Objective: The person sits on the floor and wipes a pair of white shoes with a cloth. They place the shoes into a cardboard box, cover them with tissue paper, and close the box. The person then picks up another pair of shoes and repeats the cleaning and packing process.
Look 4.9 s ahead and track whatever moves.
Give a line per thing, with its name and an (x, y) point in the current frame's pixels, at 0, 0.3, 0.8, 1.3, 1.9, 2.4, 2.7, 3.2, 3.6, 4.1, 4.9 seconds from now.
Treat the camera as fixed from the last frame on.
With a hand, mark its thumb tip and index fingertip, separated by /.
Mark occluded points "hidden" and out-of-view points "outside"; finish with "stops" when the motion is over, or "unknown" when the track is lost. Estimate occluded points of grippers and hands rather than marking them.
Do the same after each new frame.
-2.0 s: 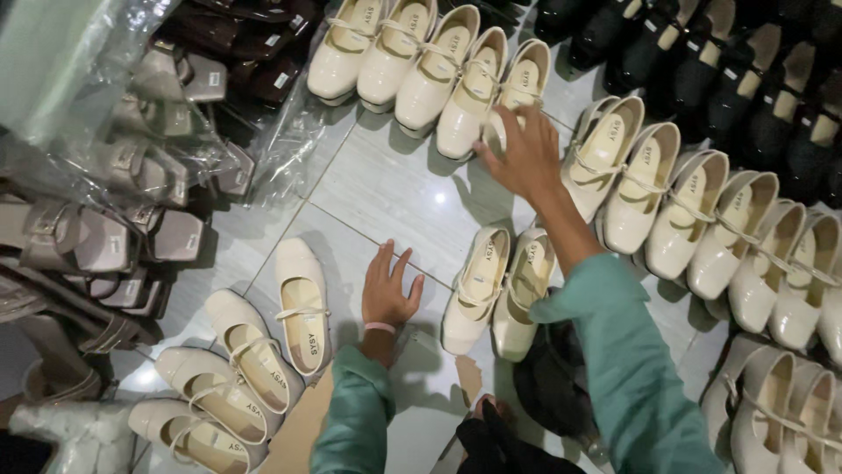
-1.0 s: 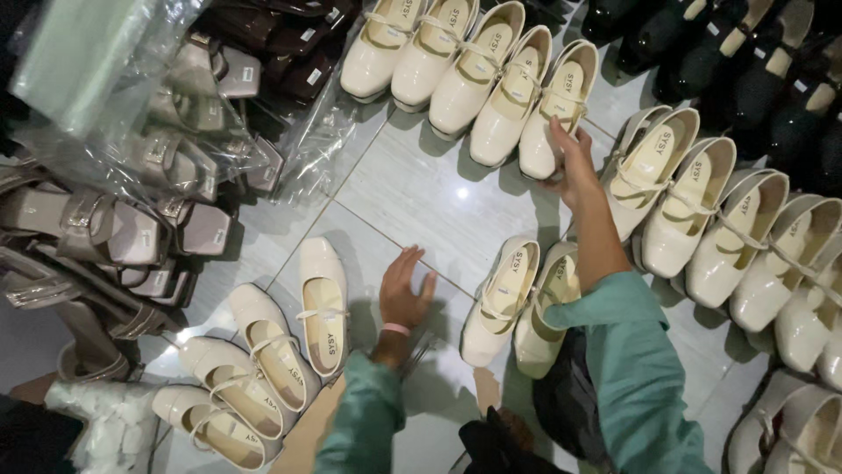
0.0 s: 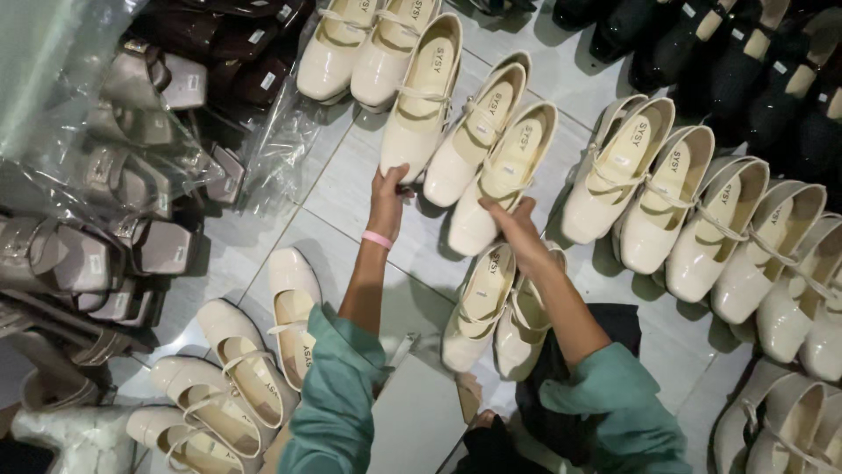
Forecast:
stacked pair of cream strap shoes: (503, 178) (454, 237) (420, 311) stops
stacked pair of cream strap shoes: (476, 133) (476, 133) (464, 153) (403, 241) (356, 302) stops
stacked pair of cream strap shoes: (421, 99) (414, 128) (394, 141) (370, 203) (323, 221) stops
cream Mary Jane shoe: (526, 316) (526, 316) (526, 316) (526, 316) (526, 316) (507, 276) (514, 319) (462, 310) (462, 338) (437, 351) (437, 351)
white and brown cardboard shoe box: (414, 408) (414, 408) (414, 408) (414, 408) (414, 408) (414, 408) (414, 408) (380, 451) outside outside outside
left hand: (404, 169)/(407, 156) (398, 192)/(396, 175) (388, 213)/(355, 194) (370, 276)/(334, 256) (335, 322)/(343, 299) outside outside outside outside outside outside
right hand: (486, 207)/(511, 203) (442, 283)/(448, 247) (523, 113)/(549, 99) (435, 191)/(439, 170) (484, 217)/(479, 201) (492, 329)/(504, 287) (497, 330)/(519, 298) (462, 336)/(475, 300) (480, 362)/(495, 320) outside outside

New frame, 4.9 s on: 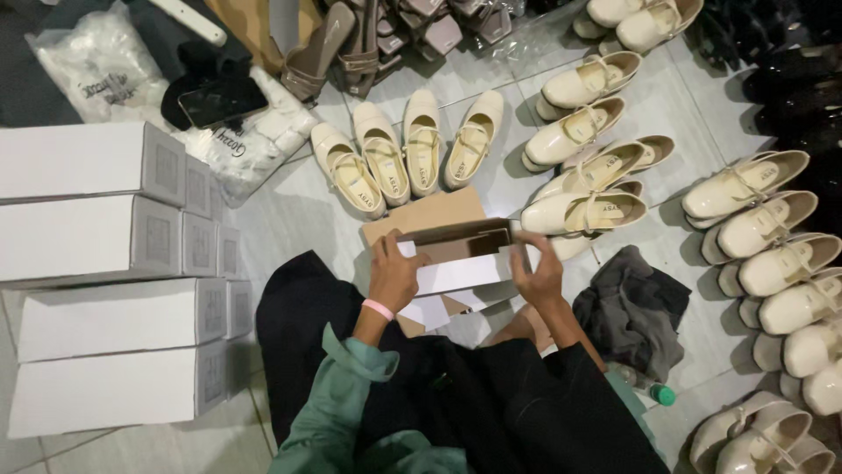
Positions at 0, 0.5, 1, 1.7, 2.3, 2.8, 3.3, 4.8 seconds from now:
cream Mary Jane shoe: (574, 244) (574, 244) (574, 244) (574, 244) (574, 244) (577, 239) (614, 247) (431, 329)
cream Mary Jane shoe: (583, 213) (583, 213) (583, 213) (583, 213) (583, 213) (583, 213) (605, 221) (413, 449)
white and brown cardboard shoe box: (455, 257) (464, 260) (465, 273) (476, 325) (538, 409) (538, 409) (463, 275) (444, 284)
left hand: (409, 276)/(427, 265) (420, 265)/(415, 250) (432, 263)/(418, 251) (388, 221)/(372, 226) (394, 199)/(385, 188) (578, 397)/(581, 364) (450, 291)/(457, 288) (380, 340)/(375, 317)
right hand: (512, 249)/(521, 235) (498, 265)/(493, 258) (493, 255)/(505, 226) (509, 274)/(496, 261) (560, 274)/(591, 226) (563, 241)/(595, 210) (581, 237)/(602, 208) (505, 303)/(493, 284)

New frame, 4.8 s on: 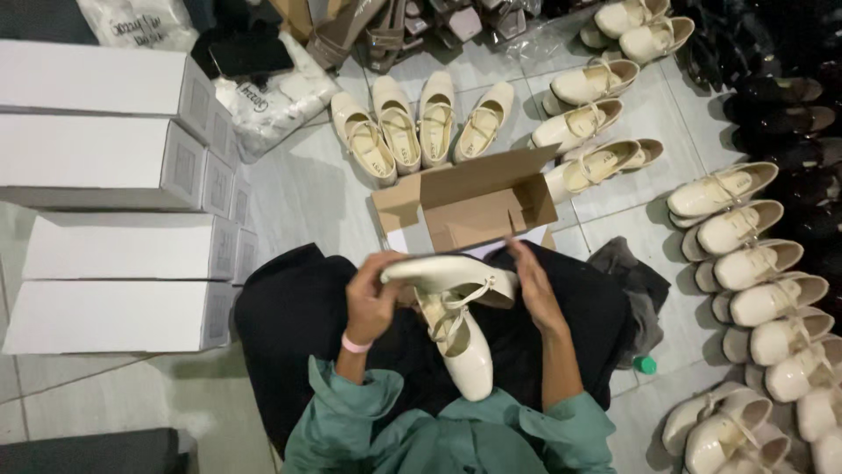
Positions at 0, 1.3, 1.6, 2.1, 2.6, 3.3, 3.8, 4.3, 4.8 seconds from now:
cream Mary Jane shoe: (447, 276) (444, 296) (484, 289) (455, 282) (451, 280) (448, 281) (458, 286) (446, 346) (509, 337)
dark grey cloth: (631, 292) (631, 292) (631, 292) (631, 292) (631, 292) (631, 292) (631, 292) (631, 292) (660, 296)
left hand: (402, 275)/(400, 251) (437, 295)/(393, 207) (413, 298)/(392, 211) (406, 266)/(358, 201) (376, 263)/(354, 200) (374, 271)/(355, 200) (384, 273)/(364, 203) (435, 291)/(469, 304) (512, 335)/(499, 284)
right hand: (516, 261)/(506, 245) (450, 402)/(498, 321) (529, 335)/(499, 301) (546, 355)/(501, 282) (521, 351)/(498, 280) (513, 358)/(499, 284) (521, 366)/(504, 290) (616, 342)/(606, 316) (715, 293)/(722, 291)

